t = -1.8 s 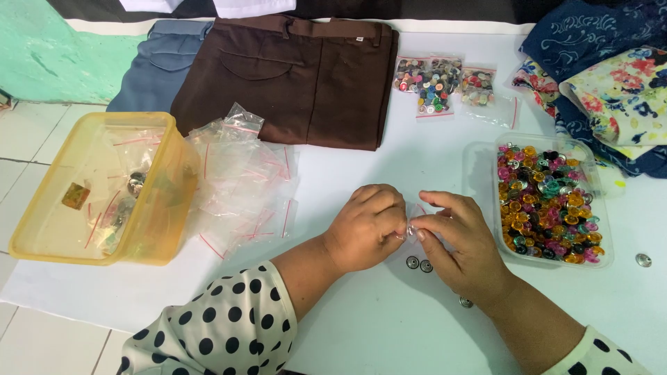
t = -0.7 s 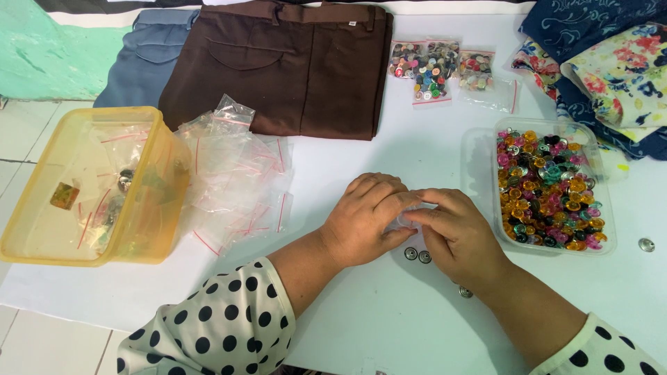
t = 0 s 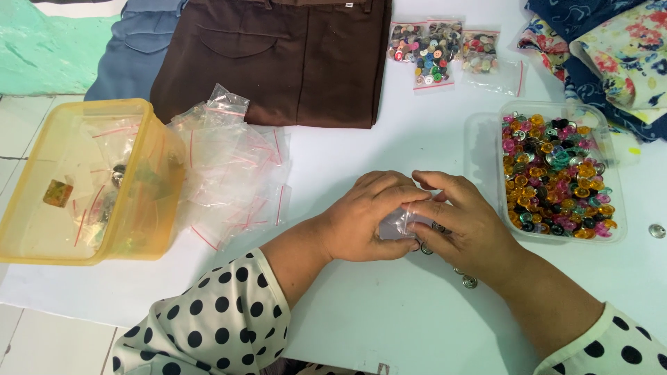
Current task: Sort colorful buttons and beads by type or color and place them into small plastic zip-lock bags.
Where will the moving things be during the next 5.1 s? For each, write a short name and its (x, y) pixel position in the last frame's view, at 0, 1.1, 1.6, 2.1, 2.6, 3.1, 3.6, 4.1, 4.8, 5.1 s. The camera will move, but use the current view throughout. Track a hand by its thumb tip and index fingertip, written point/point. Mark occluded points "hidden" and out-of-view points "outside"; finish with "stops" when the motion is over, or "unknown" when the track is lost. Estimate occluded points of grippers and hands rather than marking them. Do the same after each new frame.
small clear zip-lock bag: (401, 222) (391, 191) (396, 209) (397, 209) (408, 220) (404, 213) (413, 234) (393, 198) (403, 213) (412, 238)
left hand: (416, 241)/(427, 195) (400, 216)/(401, 167) (412, 242)/(415, 184) (414, 243)/(416, 185) (423, 252)/(429, 195) (417, 244)/(422, 188) (429, 270)/(440, 211) (411, 224)/(407, 170) (418, 245)/(424, 189) (430, 274)/(444, 219)
right hand: (413, 223)/(405, 204) (467, 250)/(428, 233) (457, 243)/(428, 245) (447, 221)/(438, 221) (469, 219)/(451, 222) (457, 243)/(432, 242) (449, 232)/(444, 232) (433, 271)/(428, 238) (450, 220)/(453, 211) (436, 244)/(437, 232)

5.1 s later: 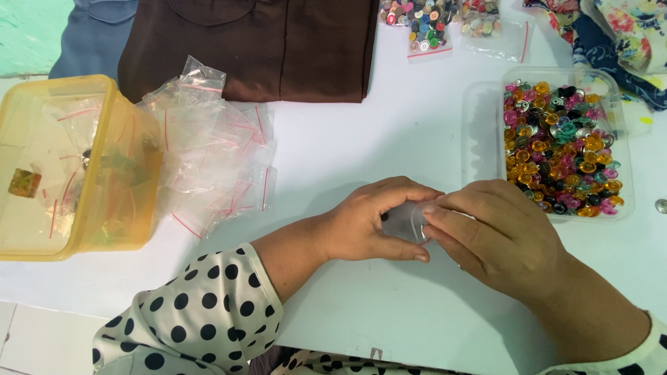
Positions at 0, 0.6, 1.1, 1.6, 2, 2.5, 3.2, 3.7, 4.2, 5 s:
small clear zip-lock bag: (406, 222) (392, 183) (392, 185) (395, 191) (406, 209) (395, 189) (404, 212) (399, 198) (397, 190) (401, 202)
round metal button: (448, 241) (448, 241) (448, 241) (448, 241) (448, 241) (456, 230) (468, 213) hidden hidden hidden
round metal button: (454, 250) (454, 250) (454, 250) (454, 250) (454, 250) (454, 250) (454, 250) (454, 250) (454, 250) (446, 234)
left hand: (425, 259)/(441, 201) (407, 212)/(406, 154) (410, 216)/(410, 156) (412, 224)/(414, 163) (420, 244)/(428, 183) (411, 222)/(413, 163) (419, 248)/(428, 185) (414, 234)/(421, 173) (413, 220)/(415, 166) (416, 234)/(423, 176)
right hand: (432, 229)/(433, 216) (414, 238)/(401, 226) (436, 237)/(410, 240) (453, 221)/(445, 222) (456, 220)/(442, 218) (448, 240)/(449, 236) (472, 224)/(469, 224) (450, 222)/(448, 214) (451, 252)/(460, 250) (466, 245)/(453, 245)

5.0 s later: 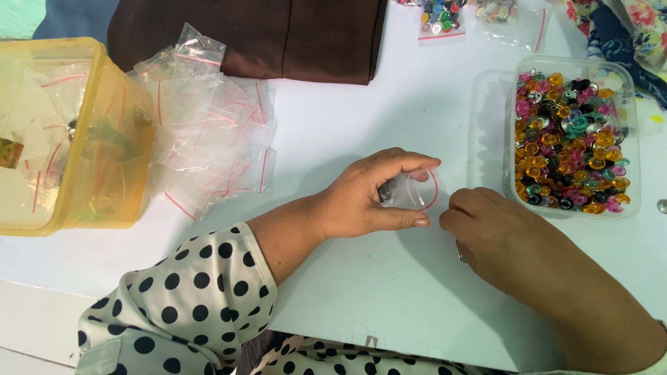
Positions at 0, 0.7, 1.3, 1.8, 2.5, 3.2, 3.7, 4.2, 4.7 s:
small clear zip-lock bag: (409, 190) (421, 212) (411, 186) (398, 154) (405, 194) outside outside (437, 330) (457, 320)
round metal button: (452, 222) (448, 206) hidden hidden hidden hidden hidden hidden hidden
left hand: (422, 224)/(433, 164) (437, 249)/(453, 193) (425, 219)/(435, 164) (407, 173)/(417, 136) (420, 222)/(429, 170) outside outside/(443, 337) (422, 364)/(436, 346) (427, 364)/(434, 337)
right hand: (469, 237)/(456, 237) (462, 219)/(449, 221) (455, 236)/(454, 230) (465, 258)/(475, 271) (472, 247)/(463, 251) outside outside (457, 372)/(464, 325) (469, 345)/(472, 333)

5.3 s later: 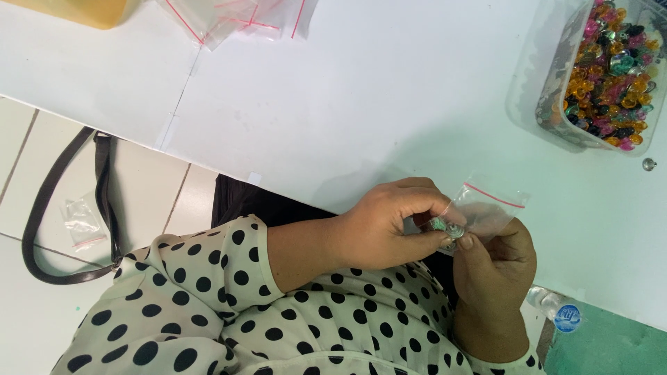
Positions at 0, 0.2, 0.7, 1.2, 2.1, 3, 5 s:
small clear zip-lock bag: (474, 214) (475, 222) (479, 216) (483, 209) (472, 214) (462, 213) (475, 239)
left hand: (448, 235)/(462, 224) (445, 234)/(458, 224) (441, 235)/(463, 205) (442, 233)/(461, 201) (448, 234)/(463, 202) (444, 220)/(458, 197) (450, 252)/(465, 226)
right hand: (464, 235)/(473, 232) (457, 244)/(480, 218) (468, 244)/(487, 216) (451, 240)/(480, 218) (459, 230)/(481, 220) (467, 236)/(490, 219) unknown

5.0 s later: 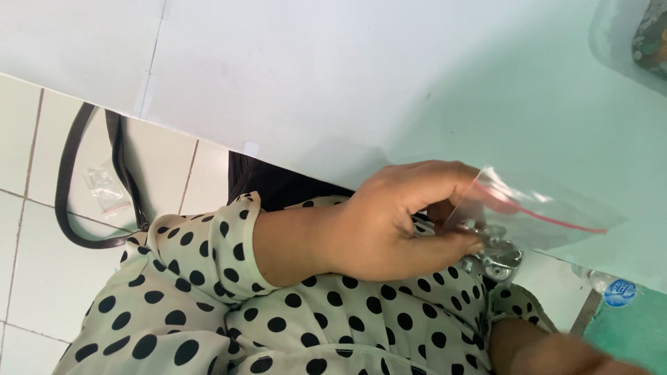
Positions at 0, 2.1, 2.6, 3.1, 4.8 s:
small clear zip-lock bag: (518, 224) (283, 258) hidden hidden hidden
left hand: (482, 237)/(505, 208) (271, 260)/(286, 253) (96, 232)/(152, 210) (101, 196)/(106, 147) outside

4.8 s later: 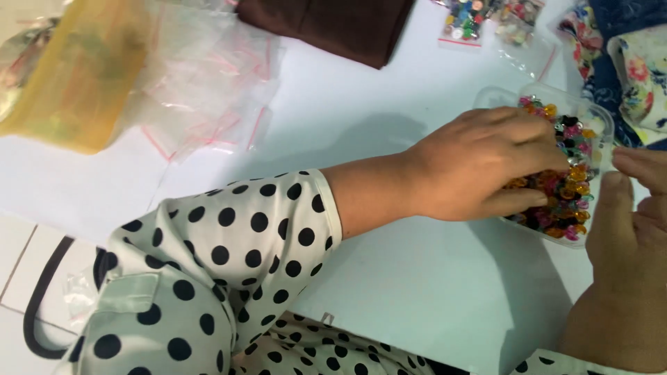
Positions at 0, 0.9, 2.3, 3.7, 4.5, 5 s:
clear tub of colorful buttons: (552, 167) (539, 167) (537, 164) stops
left hand: (535, 199)/(556, 164) (490, 210)/(497, 179) (495, 219)/(494, 189) (497, 195)/(501, 159) (491, 163)/(484, 166) (494, 177)/(505, 171)
right hand: (610, 167)/(607, 155) (598, 166)/(594, 149) (503, 216)/(521, 195) (515, 175)/(523, 155) (516, 172)/(519, 166) (539, 165)/(542, 159)

